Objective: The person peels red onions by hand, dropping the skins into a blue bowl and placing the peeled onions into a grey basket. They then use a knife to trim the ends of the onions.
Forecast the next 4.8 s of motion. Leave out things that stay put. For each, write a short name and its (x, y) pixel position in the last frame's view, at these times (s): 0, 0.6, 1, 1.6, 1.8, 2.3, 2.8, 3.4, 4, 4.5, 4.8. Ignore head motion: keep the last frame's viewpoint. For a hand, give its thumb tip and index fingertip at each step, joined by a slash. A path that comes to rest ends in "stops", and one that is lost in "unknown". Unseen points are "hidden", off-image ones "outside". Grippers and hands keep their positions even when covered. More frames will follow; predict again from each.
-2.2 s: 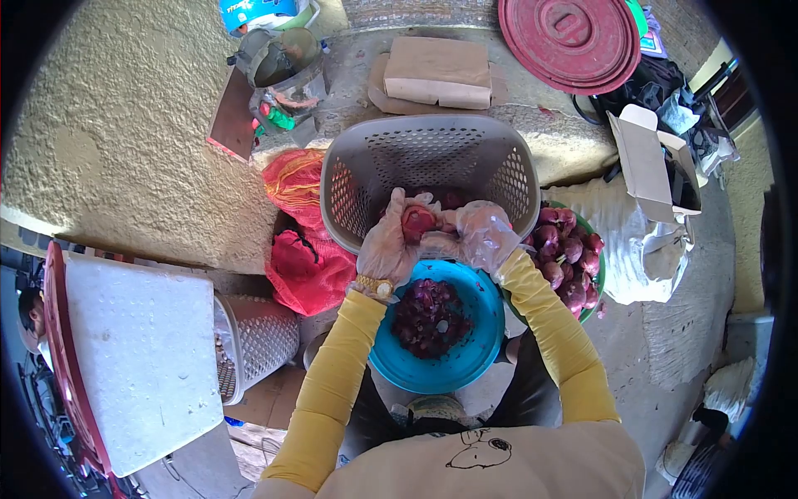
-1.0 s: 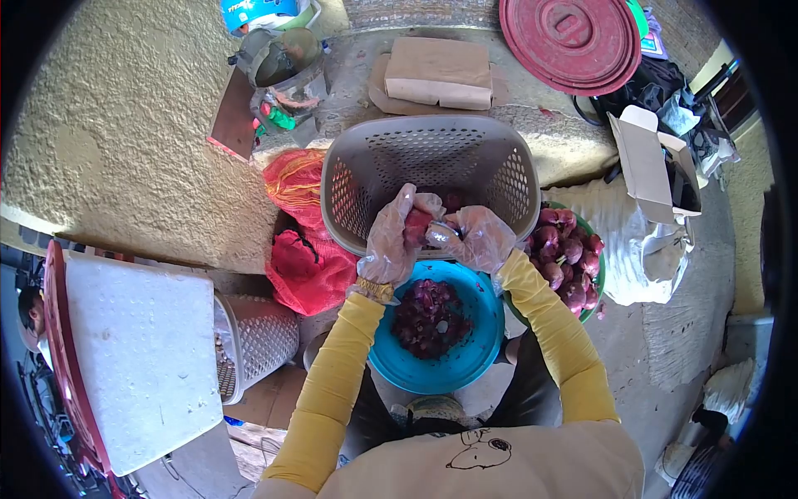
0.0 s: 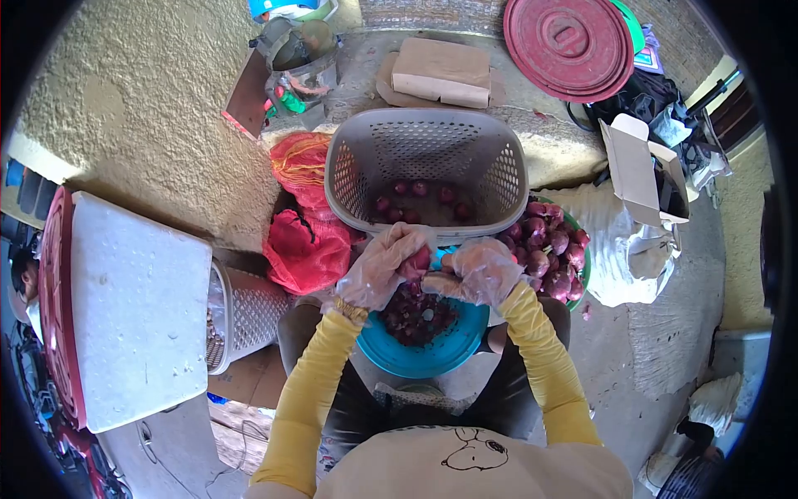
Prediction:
red onion: (416, 259) (409, 257) (419, 250) (384, 240) (381, 240) (399, 239) (386, 236) (363, 226) (403, 236) stops
small knife with red handle: (446, 272) (439, 258) (444, 260) (436, 290) (434, 278) (428, 247) hidden hidden (434, 225) (429, 231) (431, 225)
left hand: (420, 237)/(429, 241) (392, 233)/(416, 233) (411, 235)/(419, 228) (366, 216)/(389, 211) (364, 217)/(388, 211) (384, 225)/(401, 214) (369, 220)/(383, 208) (338, 212)/(362, 203) (379, 218)/(404, 208) (386, 222)/(407, 215) (373, 220)/(403, 211)
right hand: (427, 287)/(448, 269) (414, 294)/(433, 253) (416, 275)/(423, 234) (413, 308)/(435, 289) (413, 311)/(433, 287) (406, 276)/(428, 251) (412, 315)/(436, 292) (427, 288)/(434, 272) (418, 250)/(437, 219) (409, 265)/(428, 232) (410, 258)/(427, 236)

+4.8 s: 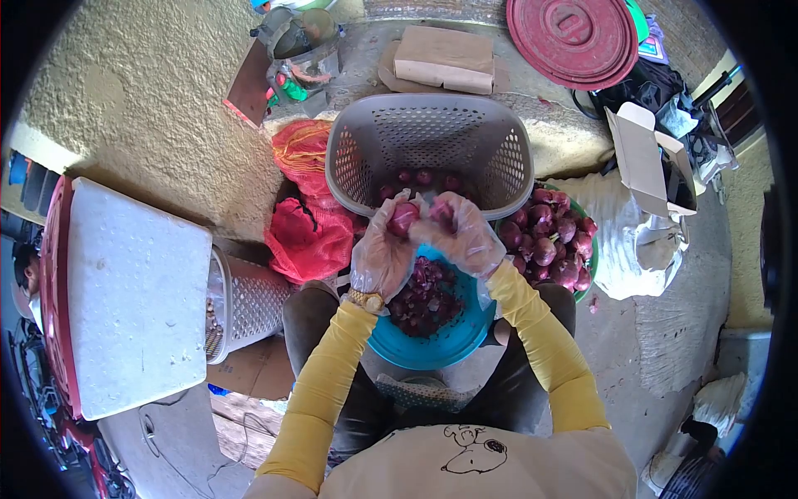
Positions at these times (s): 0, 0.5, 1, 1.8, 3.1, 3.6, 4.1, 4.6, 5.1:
small knife with red handle: (433, 206) (445, 188) (432, 215) (433, 218) (433, 221) (434, 225) (438, 235) (435, 226) (434, 226)
left hand: (372, 201)/(403, 192) (368, 196)/(398, 189) (389, 199)/(417, 190) (393, 202)/(421, 189) (396, 206)/(414, 188) (395, 207)/(420, 196) stops
right hand: (411, 240)/(428, 217) (450, 197)/(437, 193) (410, 251)/(428, 218) (416, 247)/(433, 213) (415, 253)/(445, 223) (417, 251)/(443, 225) (416, 252)/(434, 226) (420, 249)/(446, 215) (418, 244)/(436, 232)

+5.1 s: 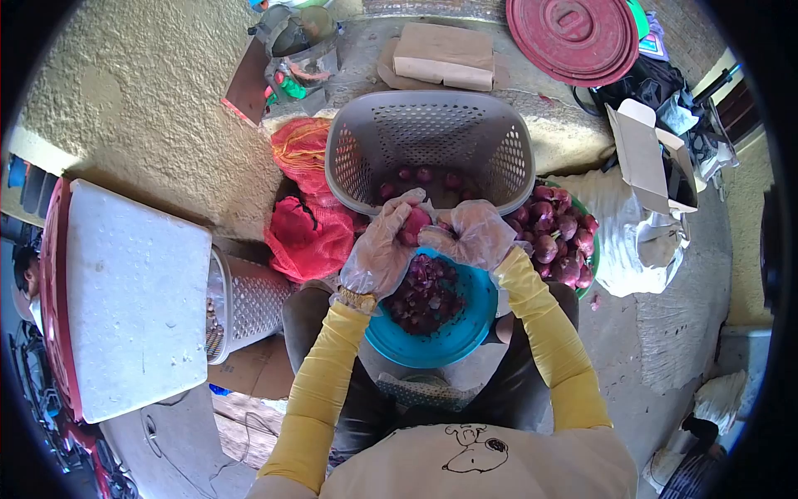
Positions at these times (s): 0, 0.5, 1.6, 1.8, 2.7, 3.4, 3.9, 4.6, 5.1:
red onion: (414, 225) (409, 222) (416, 234) (417, 234) (405, 238) (390, 233) (405, 243) (411, 243) (412, 238)
small knife with red handle: (435, 224) (434, 224) (441, 242) (442, 238) (433, 273) (433, 257) (433, 245) (436, 248) (443, 261)
left hand: (396, 208)/(417, 195) (389, 205)/(409, 192) (400, 210)/(416, 204) (413, 216)/(430, 212) (392, 213)/(407, 214) (371, 205)/(392, 209) (414, 241)/(410, 209) (410, 219)/(422, 239) (402, 207)/(422, 219)
right hand: (420, 242)/(438, 231) (416, 262)/(442, 229) (420, 255)/(434, 232) (419, 255)/(442, 234) (415, 290)/(438, 264) (419, 307)/(442, 276) (415, 283)/(431, 238) (414, 272)/(438, 245) (423, 282)/(442, 259)

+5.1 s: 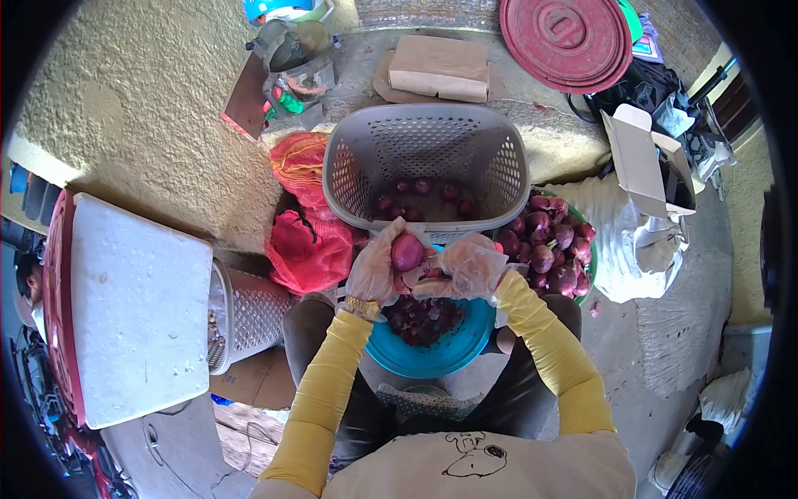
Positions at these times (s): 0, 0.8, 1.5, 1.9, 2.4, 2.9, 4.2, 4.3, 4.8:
red onion: (407, 252) (404, 226) (418, 218) (416, 220) (390, 211) (398, 224) (413, 232) (411, 232) (402, 222)
small knife with red handle: (438, 274) (441, 242) (444, 212) (440, 215) (435, 220) (431, 224) (435, 238) (433, 246) (430, 256)
left hand: (397, 222)/(416, 233) (390, 203)/(408, 200) (395, 199)/(421, 202) (393, 199)/(418, 200) (368, 192)/(391, 193) (380, 197)/(407, 198) (401, 207)/(420, 207) (400, 207)/(415, 208) (387, 197)/(412, 200)
right hand: (418, 295)/(437, 272) (425, 307)/(442, 275) (419, 244)/(445, 216) (439, 207)/(445, 205) (421, 285)/(431, 264) (413, 259)/(434, 234) (419, 250)/(427, 226) (416, 257)/(426, 235) (409, 281)/(428, 253)

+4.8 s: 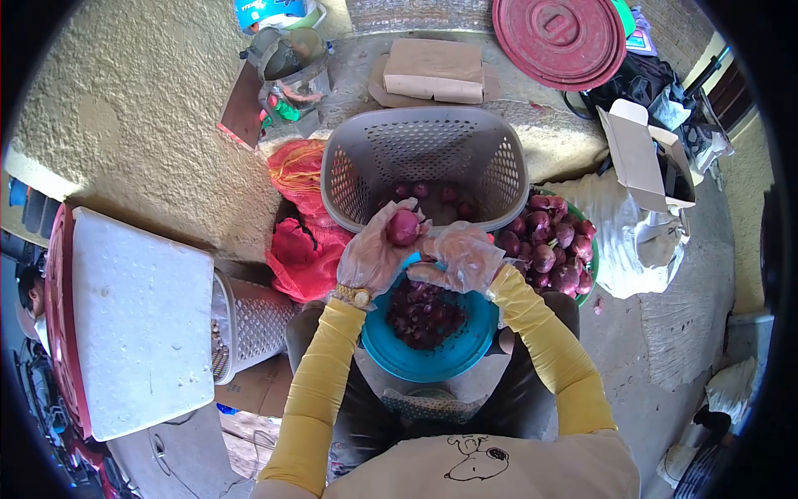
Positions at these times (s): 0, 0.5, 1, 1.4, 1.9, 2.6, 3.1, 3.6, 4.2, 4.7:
red onion: (401, 227) (413, 228) (414, 227) (416, 230) (404, 223) (415, 230) (419, 233) (417, 237) (416, 226) (413, 222)
small knife with red handle: (430, 261) (435, 230) (436, 233) (438, 242) (438, 239) (438, 236) (439, 243) (438, 253) (437, 225) (437, 222)
left hand: (386, 203)/(411, 205) (392, 205)/(419, 206) (396, 207)/(423, 207) (402, 210)/(425, 212) (382, 201)/(412, 203) (396, 204)/(427, 212) (403, 208)/(432, 217) (401, 210)/(428, 219) (396, 207)/(419, 198) (391, 207)/(416, 192)
right hand: (410, 287)/(428, 258) (418, 264)/(434, 223) (419, 252)/(429, 222) (418, 253)/(448, 244) (419, 295)/(441, 273) (427, 261)/(447, 232) (427, 256)/(440, 229) (418, 268)/(439, 244) (419, 256)/(448, 234) (419, 251)/(449, 227)

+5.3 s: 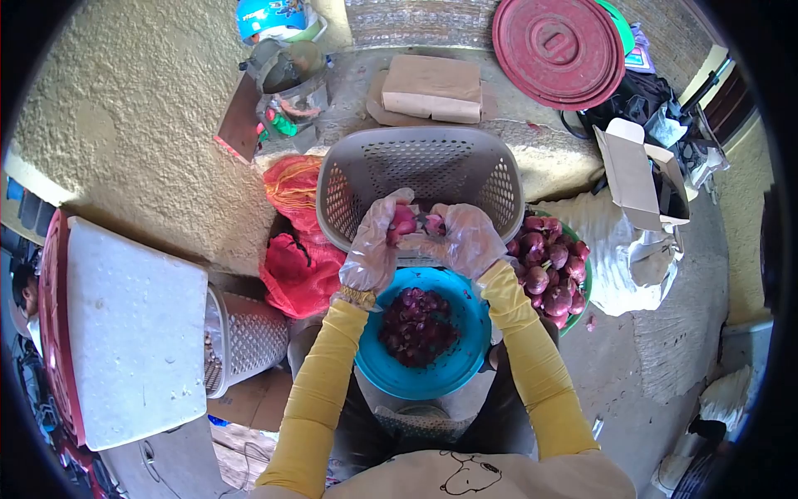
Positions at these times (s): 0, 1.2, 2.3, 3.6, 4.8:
small knife with red handle: (425, 222) (429, 214) (433, 218) (429, 261) (438, 224)
left hand: (381, 200)/(404, 196) (385, 193)/(411, 191) (385, 194)/(417, 195) (375, 192)/(404, 198) (404, 203)/(423, 201)
right hand: (408, 251)/(437, 227) (405, 241)/(438, 225) (411, 242)/(438, 224) (412, 284)/(427, 261) (416, 235)/(433, 224)

